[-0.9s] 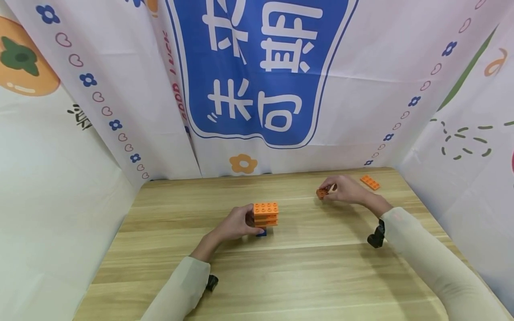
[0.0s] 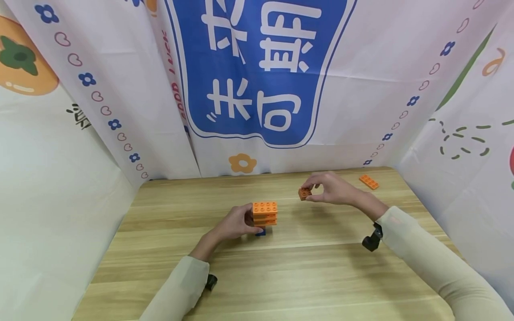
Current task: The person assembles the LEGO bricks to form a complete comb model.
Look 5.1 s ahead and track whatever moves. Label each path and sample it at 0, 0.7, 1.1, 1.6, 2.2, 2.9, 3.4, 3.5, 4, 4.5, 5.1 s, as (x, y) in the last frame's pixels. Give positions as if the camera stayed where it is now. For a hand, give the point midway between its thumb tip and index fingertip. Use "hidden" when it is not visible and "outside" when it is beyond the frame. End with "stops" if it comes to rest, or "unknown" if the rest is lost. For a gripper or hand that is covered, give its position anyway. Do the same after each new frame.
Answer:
small brown square brick: (304, 193) (290, 198) (284, 200) (273, 200) (265, 202) (260, 203) stops
right hand: (297, 195) (283, 200) (277, 203) (266, 204) (256, 205) (251, 206) stops

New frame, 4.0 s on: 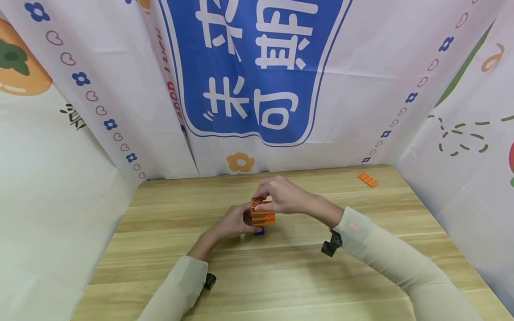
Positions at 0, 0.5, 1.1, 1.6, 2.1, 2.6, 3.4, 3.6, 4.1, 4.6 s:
right hand: (247, 205) (247, 206) (247, 205) (248, 206) (261, 203) (276, 198) (302, 194) (308, 192) (326, 188) (341, 185)

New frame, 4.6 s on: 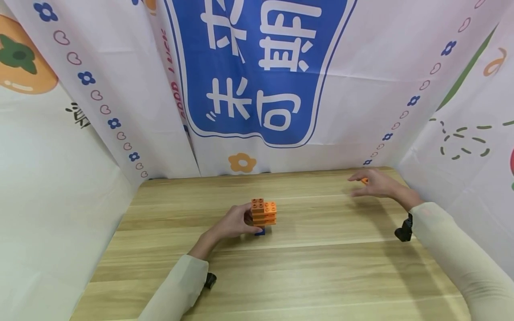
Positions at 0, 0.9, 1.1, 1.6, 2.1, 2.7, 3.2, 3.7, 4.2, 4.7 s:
flat orange LEGO plate: (365, 181) (365, 181) (367, 181) (367, 181) (366, 184) (360, 188) (359, 188) (360, 190) (355, 190) (346, 190)
right hand: (342, 187) (352, 183) (352, 184) (353, 185) (351, 186) (347, 190) (350, 188) (350, 190) (346, 190) (337, 190)

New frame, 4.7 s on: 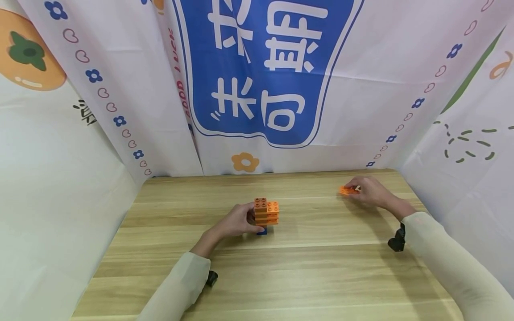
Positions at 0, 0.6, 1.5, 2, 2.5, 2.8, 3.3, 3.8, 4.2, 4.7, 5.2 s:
flat orange LEGO plate: (349, 191) (334, 189) (312, 189) (298, 191) (287, 192) (280, 194) (271, 198) (268, 199) stops
right hand: (339, 192) (324, 190) (302, 192) (289, 194) (276, 196) (270, 198) (261, 201) (258, 202) stops

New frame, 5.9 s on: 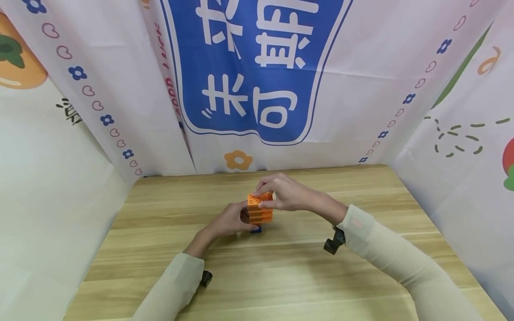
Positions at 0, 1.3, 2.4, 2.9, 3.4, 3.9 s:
small brown square brick: (254, 208) (254, 203) (260, 178) (259, 175) (259, 178) (258, 181)
flat orange LEGO plate: (259, 199) (260, 195) (266, 173) (264, 170) (264, 174) (263, 177)
orange and brown LEGO comb with blue base: (259, 217) (258, 214) (263, 198) (262, 194) (261, 196) (261, 199)
left hand: (252, 219) (252, 216) (253, 199) (252, 195) (253, 196) (253, 199)
right hand: (249, 201) (258, 203) (263, 180) (262, 177) (262, 180) (262, 183)

